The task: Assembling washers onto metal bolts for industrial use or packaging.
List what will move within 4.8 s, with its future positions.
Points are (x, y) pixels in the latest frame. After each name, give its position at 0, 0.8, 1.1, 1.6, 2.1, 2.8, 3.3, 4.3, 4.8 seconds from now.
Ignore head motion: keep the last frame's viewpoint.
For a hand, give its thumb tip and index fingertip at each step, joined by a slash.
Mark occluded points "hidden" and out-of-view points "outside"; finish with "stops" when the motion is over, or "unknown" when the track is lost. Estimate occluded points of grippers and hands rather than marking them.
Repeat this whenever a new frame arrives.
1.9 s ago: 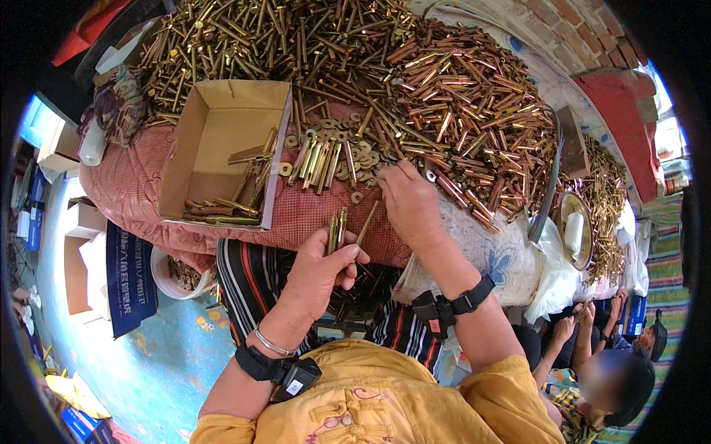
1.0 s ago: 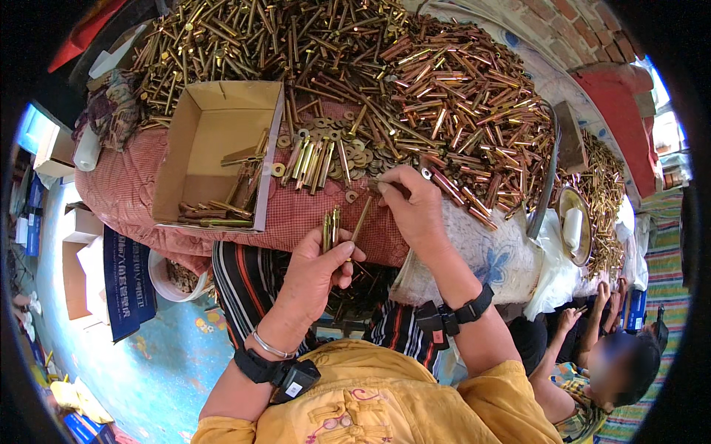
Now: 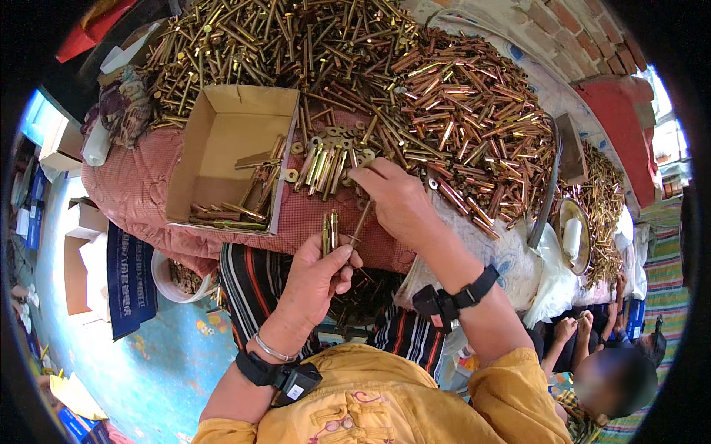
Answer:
bunch of brass sleeved bolts: (330, 234) (331, 238) (332, 239) (333, 235) (333, 234) (329, 234) (329, 235) (327, 237) (314, 239)
long brass bolt: (361, 225) (364, 228) (366, 230) (363, 233) (344, 231) hidden hidden hidden hidden
brass anchor sleeve: hidden (391, 190) (391, 196) (369, 221) (344, 228) hidden hidden hidden hidden
flat metal washer: hidden hidden hidden hidden hidden hidden hidden (360, 208) (343, 227)
left hand: (349, 243)/(346, 243) (349, 249)/(346, 244) (348, 252)/(346, 245) (353, 241)/(351, 238) (353, 249)/(353, 240) (350, 243)/(350, 239) (351, 248)/(349, 240) (351, 248)/(348, 241) (337, 248)/(331, 243)
right hand: (380, 186)/(360, 172) (399, 177)/(393, 176) (398, 185)/(394, 184) (370, 213)/(370, 219) (373, 139)/(368, 130) (376, 210)/(377, 203) (364, 174)/(365, 162) (375, 205)/(374, 196) (339, 163)/(348, 146)

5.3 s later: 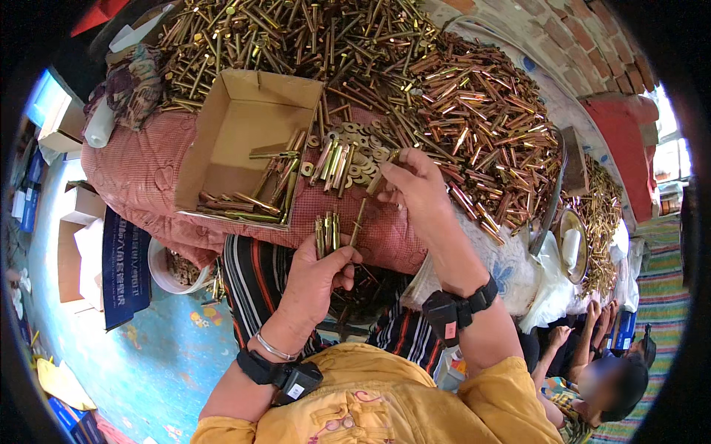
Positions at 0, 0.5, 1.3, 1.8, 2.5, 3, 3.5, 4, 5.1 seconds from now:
long brass bolt: hidden hidden hidden (402, 119) (360, 222) (359, 221) (356, 218) (356, 227) (356, 229)
brass anchor sleeve: (382, 173) (381, 194) hidden hidden hidden hidden hidden hidden hidden
flat metal washer: hidden hidden hidden hidden hidden (373, 190) (352, 228) (352, 234) (354, 236)
right hand: (384, 163)/(383, 159) (377, 190)/(376, 190) (410, 143)/(406, 132) (408, 140)/(409, 126) (388, 187)/(391, 172) (384, 193)/(384, 185) (366, 226)/(362, 218) (335, 168)/(324, 161) (377, 186)/(376, 187)

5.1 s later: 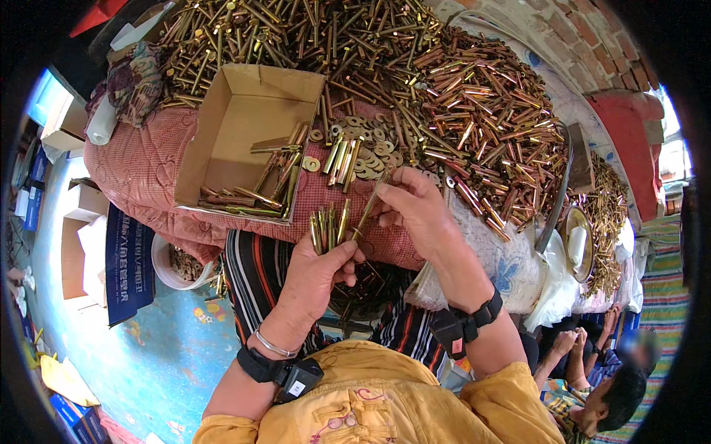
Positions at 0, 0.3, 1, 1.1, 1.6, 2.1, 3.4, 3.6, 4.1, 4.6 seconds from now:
long brass bolt: (360, 225) (347, 218) hidden hidden hidden hidden hidden hidden hidden hidden
long brass bolt: hidden hidden (362, 179) (364, 187) (366, 216) (360, 220) (368, 221) (363, 221) (355, 217) (357, 218)
brass anchor sleeve: (373, 198) (347, 216) hidden hidden hidden hidden hidden hidden hidden hidden
flat metal washer: hidden hidden hidden hidden hidden hidden (373, 206) (368, 208) (356, 203) (360, 206)
left hand: (353, 239)/(349, 236) (352, 236)/(349, 230) (353, 243)/(349, 236) (355, 240)/(351, 236) (356, 240)/(357, 232) (365, 249)/(360, 237) (358, 247)/(354, 235) (356, 246)/(352, 235) (345, 245)/(340, 233) (347, 247)/(341, 235)
right hand: (381, 182)/(380, 182) (364, 202)/(363, 195) (378, 164)/(384, 152) (385, 174)/(390, 161) (387, 220)/(394, 212) (399, 174)/(400, 172) (389, 218)/(386, 208) (388, 215)/(386, 205) (387, 193)/(381, 182) (385, 177)/(371, 160)

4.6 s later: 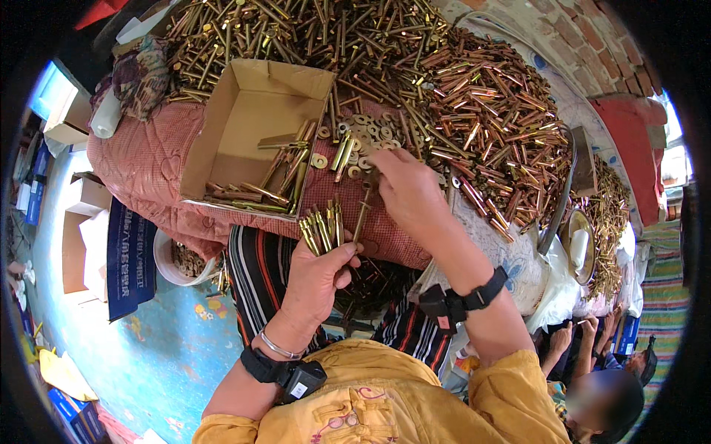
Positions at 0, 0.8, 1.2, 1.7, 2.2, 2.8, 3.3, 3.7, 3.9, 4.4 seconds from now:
bunch of brass sleeved bolts: (323, 230) (333, 235) (337, 235) (338, 232) (330, 232) (330, 234) (338, 234) stops
long brass bolt: (362, 216) (371, 225) (376, 231) (375, 230) (362, 223) hidden hidden hidden hidden hidden
brass anchor sleeve: hidden (399, 186) (394, 193) (389, 205) (363, 214) hidden hidden hidden hidden hidden
flat metal washer: (366, 204) (374, 214) (383, 218) (378, 222) hidden hidden hidden hidden hidden hidden
left hand: (352, 244)/(346, 233) (360, 252)/(355, 241) (365, 255)/(358, 241) (365, 250)/(359, 238) (360, 249)/(358, 232) (359, 250)/(356, 239) (370, 251)/(367, 240) (369, 249)/(366, 240) (368, 249)/(366, 239) (363, 241)/(362, 230)
right hand: (390, 176)/(376, 159) (406, 175)/(407, 170) (402, 179)/(401, 174) (398, 188)/(397, 184) (375, 187)/(369, 180) (375, 163)/(369, 146) (442, 172)/(445, 162) (410, 148)/(421, 141) (411, 146)/(422, 140) (380, 246)/(387, 239)

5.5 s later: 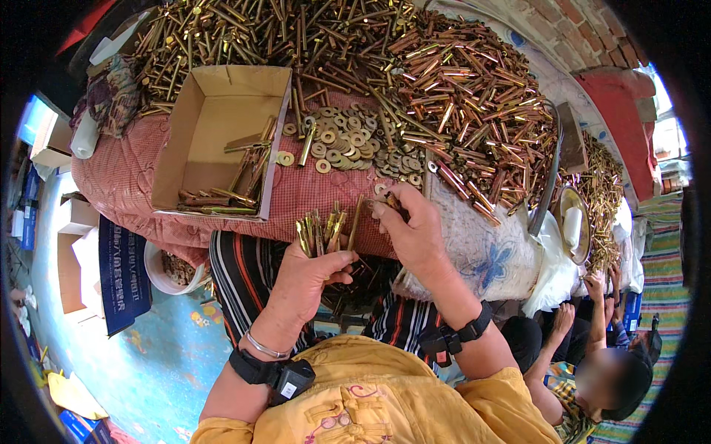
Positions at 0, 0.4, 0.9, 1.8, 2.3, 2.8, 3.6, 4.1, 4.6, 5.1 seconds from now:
bunch of brass sleeved bolts: (320, 233) (319, 232) (320, 233) (318, 237) (306, 232) (309, 233) (313, 232) (311, 231) (308, 232) (301, 234)
long brass bolt: (355, 223) (354, 225) (355, 225) (357, 234) (336, 227) hidden hidden hidden hidden hidden
long brass bolt: hidden hidden hidden hidden hidden hidden hidden (366, 170) (341, 214) (334, 218)
brass anchor sleeve: (393, 201) (389, 196) (395, 177) (377, 196) (336, 226) hidden hidden hidden hidden hidden
brass anchor sleeve: (307, 144) (307, 144) (307, 144) (307, 144) (307, 144) (310, 138) (408, 120) (381, 181) hidden hidden
flat metal washer: (379, 191) (369, 196) (356, 223) (358, 231) hidden hidden hidden hidden hidden hidden
left hand: (348, 250)/(345, 237) (347, 253)/(344, 241) (349, 254)/(344, 241) (347, 259)/(341, 245) (339, 245)/(337, 230) (335, 249)/(339, 231) (340, 249)/(344, 235) (341, 244)/(344, 233) (338, 242)/(337, 232) (333, 248)/(331, 239)
right hand: (377, 206)/(380, 196) (374, 202)/(376, 193) (384, 186)/(378, 182) (384, 169)/(377, 172) (332, 201)/(333, 204) (315, 147)/(319, 131) (404, 130)/(409, 125) (370, 187)/(383, 185) (347, 172)/(351, 160) (352, 171)/(360, 168)

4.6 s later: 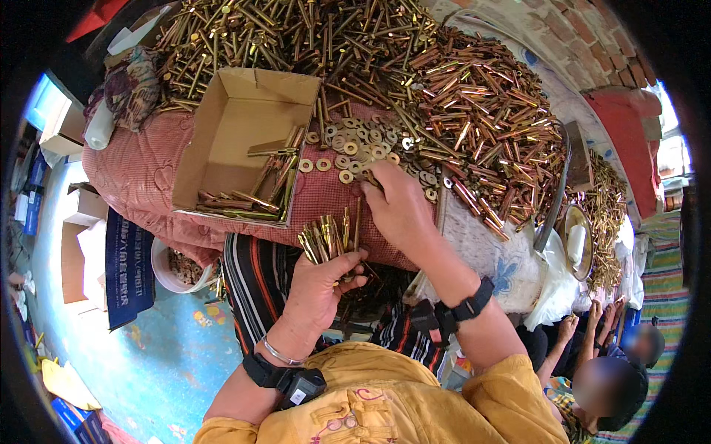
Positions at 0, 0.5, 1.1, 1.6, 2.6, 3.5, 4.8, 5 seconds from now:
bunch of brass sleeved bolts: (324, 240) (318, 242) (323, 242) (334, 249) (343, 253) (372, 258) (379, 262) (378, 261)
long brass bolt: (358, 224) (351, 228) (359, 234) (369, 244) (381, 255) (398, 256) stops
brass anchor sleeve: hidden hidden hidden (403, 203) (415, 215) (398, 253) stops
flat metal washer: hidden (363, 182) (361, 227) (372, 240) (382, 251) hidden hidden hidden
left hand: (353, 251)/(352, 242) (349, 257)/(347, 247) (352, 260)/(350, 250) (358, 270)/(356, 260) (365, 278)/(363, 268) (390, 277)/(388, 266) (395, 283)/(392, 270) (394, 282)/(394, 273)
right hand: (366, 183)/(369, 172) (370, 182)/(378, 180) (383, 218)/(384, 207) (408, 193)/(404, 178) (422, 202)/(414, 202) (459, 239)/(466, 228) (469, 208)/(474, 198) (464, 214)/(468, 205)

